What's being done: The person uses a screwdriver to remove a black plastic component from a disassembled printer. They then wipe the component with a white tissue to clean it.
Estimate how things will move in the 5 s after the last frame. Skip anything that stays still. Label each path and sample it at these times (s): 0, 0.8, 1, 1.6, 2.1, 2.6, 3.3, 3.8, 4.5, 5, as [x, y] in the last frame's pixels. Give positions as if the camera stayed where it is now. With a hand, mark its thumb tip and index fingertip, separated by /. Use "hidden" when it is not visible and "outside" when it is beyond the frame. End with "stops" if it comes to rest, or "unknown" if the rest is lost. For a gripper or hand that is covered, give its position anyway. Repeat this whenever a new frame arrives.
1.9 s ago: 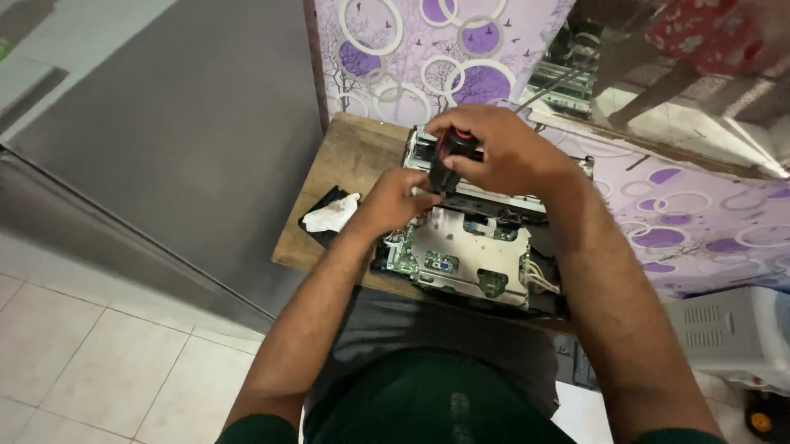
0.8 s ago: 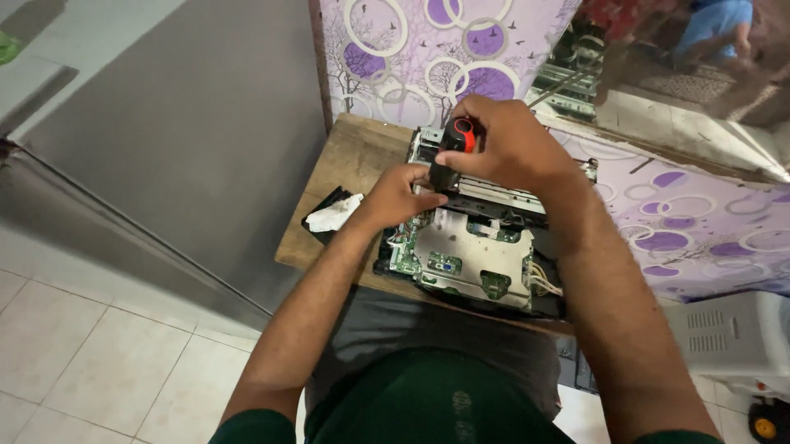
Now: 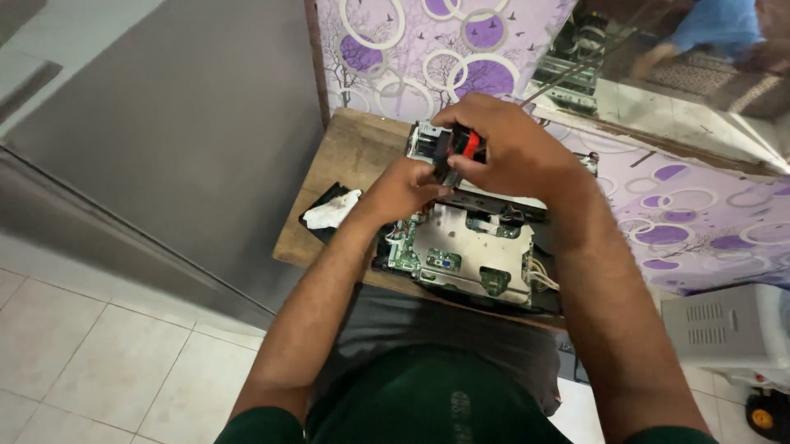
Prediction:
black and red screwdriver: [456, 154] [453, 154] [449, 160] [451, 164] [617, 244] [648, 259] [633, 257] [647, 260] [666, 283] [615, 261]
left hand: [446, 195]/[436, 200] [447, 200]/[433, 198] [449, 205]/[442, 195] [436, 201]/[416, 195] [555, 241]/[551, 235] [456, 219]/[462, 202] [463, 219]/[469, 206] [468, 223]/[476, 208] [536, 251]/[540, 242] [500, 241]/[495, 251]
right hand: [450, 164]/[438, 123] [439, 171]/[450, 144] [435, 170]/[447, 145] [430, 170]/[448, 118] [559, 254]/[571, 211] [601, 259]/[616, 236] [588, 257]/[602, 232] [599, 258]/[614, 235] [611, 265]/[627, 243] [566, 261]/[583, 236]

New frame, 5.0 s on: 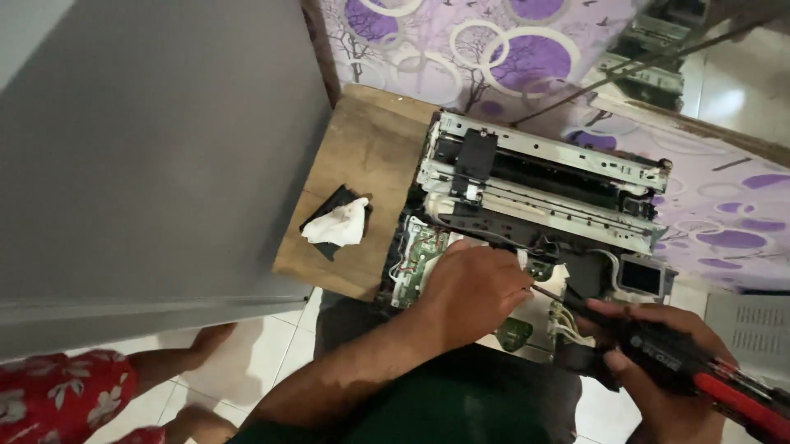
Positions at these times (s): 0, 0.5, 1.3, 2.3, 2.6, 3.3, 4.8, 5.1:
black and red screwdriver: [673, 358] [647, 353] [573, 261] [511, 211] [511, 215] [516, 213] [487, 204] [481, 203]
left hand: [527, 291]/[520, 298] [499, 285]/[500, 280] [455, 260]/[457, 242] [431, 242]/[432, 224] [430, 241]/[432, 226] [433, 242]/[437, 231] [422, 265]/[415, 253] [422, 265]/[414, 253]
right hand: [607, 350]/[635, 319] [574, 350]/[593, 303] [497, 270]/[511, 232] [447, 243]/[454, 202] [447, 246]/[455, 206] [453, 240]/[461, 207] [437, 237]/[444, 203] [431, 240]/[442, 205]

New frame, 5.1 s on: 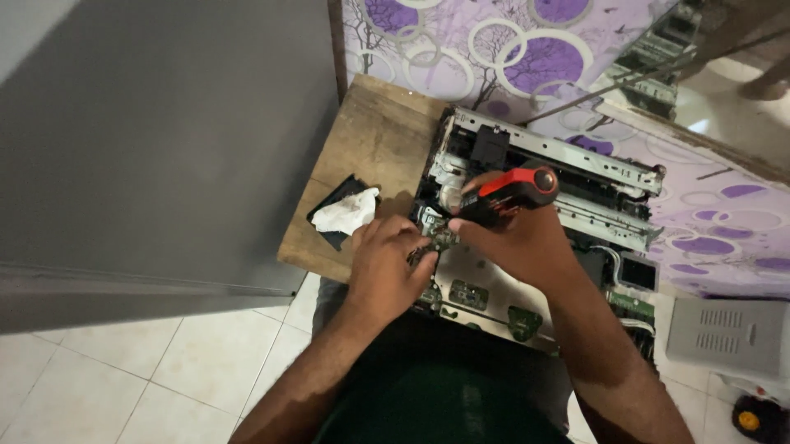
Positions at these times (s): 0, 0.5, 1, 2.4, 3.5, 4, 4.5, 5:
black and red screwdriver: [504, 195] [500, 195] [489, 197] [469, 181] stops
left hand: [435, 256]/[426, 244] [435, 258]/[429, 244] [436, 254]/[429, 241] [446, 233]/[438, 227] [458, 232]/[459, 217] [455, 233]/[452, 221] [456, 229]/[440, 222] [452, 231]/[442, 223]
right hand: [453, 230]/[464, 195] [453, 226]/[462, 192] [445, 229]/[456, 194] [431, 200]/[442, 145] [427, 209]/[453, 171] [423, 211]/[449, 156] [431, 198]/[447, 153] [427, 213]/[431, 155]

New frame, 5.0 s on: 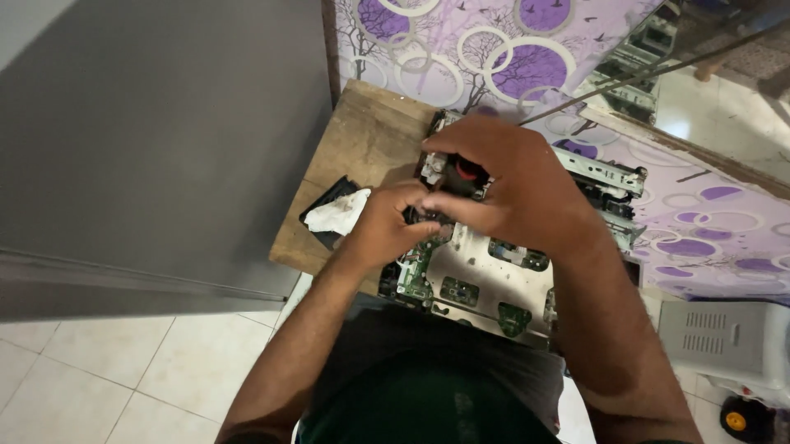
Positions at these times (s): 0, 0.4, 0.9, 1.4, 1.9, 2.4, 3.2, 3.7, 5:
black and red screwdriver: [462, 176] [448, 180] [451, 179] [452, 184] [456, 179] [454, 185] [459, 182] [451, 190] [602, 402]
left hand: [443, 227]/[434, 218] [444, 224]/[445, 212] [434, 217]/[449, 212] [440, 221]/[444, 216] [434, 213]/[439, 215] [445, 225]/[440, 223] [441, 223]/[424, 233] [443, 219]/[406, 228] [556, 413]/[588, 403]
right hand: [419, 204]/[423, 148] [445, 188]/[426, 150] [437, 193]/[425, 151] [453, 197]/[422, 151] [451, 196]/[430, 144] [456, 203]/[426, 152] [440, 183]/[473, 189] [447, 201]/[443, 186] [585, 432]/[587, 377]

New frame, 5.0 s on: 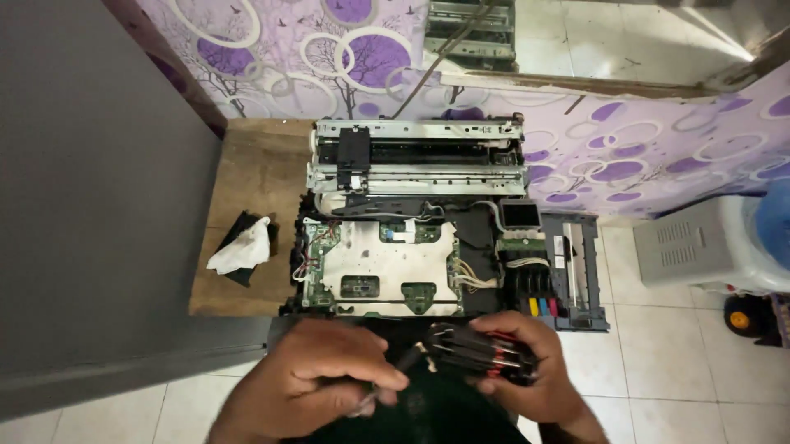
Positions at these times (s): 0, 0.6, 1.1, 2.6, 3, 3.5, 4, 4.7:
black and red screwdriver: [459, 352] [297, 366] [236, 369] [229, 407] [233, 405] [234, 408] [240, 408] [265, 402]
left hand: [368, 380]/[400, 360] [211, 291]/[234, 316] [154, 330]/[194, 329] [184, 345]/[233, 338] [191, 344]/[238, 334] [196, 342]/[243, 335] [197, 340]/[245, 336] [218, 341]/[259, 340]
right hand: [477, 385]/[476, 331] [465, 318]/[456, 289] [460, 226]/[453, 217] [460, 242]/[458, 243] [457, 245]/[459, 245] [458, 248]/[456, 247] [461, 247]/[457, 245] [476, 279]/[470, 248]

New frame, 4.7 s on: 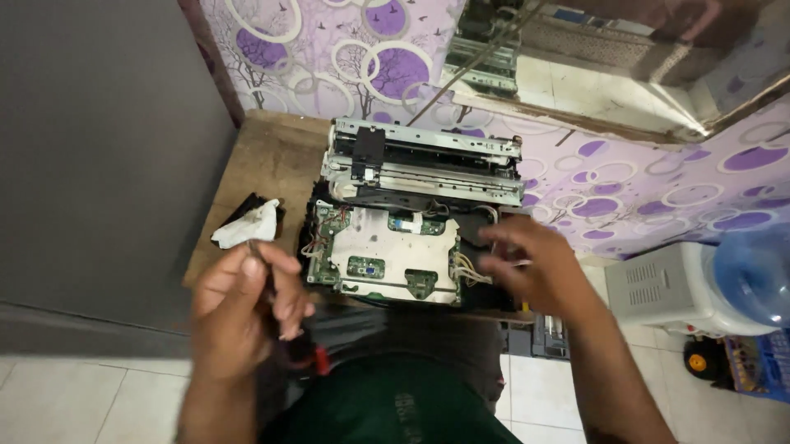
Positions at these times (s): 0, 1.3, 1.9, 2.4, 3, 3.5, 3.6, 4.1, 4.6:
black and red screwdriver: [291, 331] [519, 187] [521, 185] [515, 183] [512, 175] [537, 172] [544, 172] [518, 178] [510, 179]
left hand: [257, 265]/[291, 273] [470, 231]/[479, 222] [472, 224]/[478, 215] [471, 226]/[476, 221] [466, 222]/[475, 216] [472, 231]/[487, 215] [481, 232]/[493, 215] [477, 224]/[477, 213] [472, 225]/[474, 216]
right hand: [481, 264]/[476, 237] [517, 189]/[533, 166] [520, 185]/[535, 165] [514, 184]/[531, 164] [507, 175]/[525, 151] [525, 168]/[544, 146] [527, 165]/[552, 144] [513, 174]/[533, 150] [507, 180]/[523, 152]

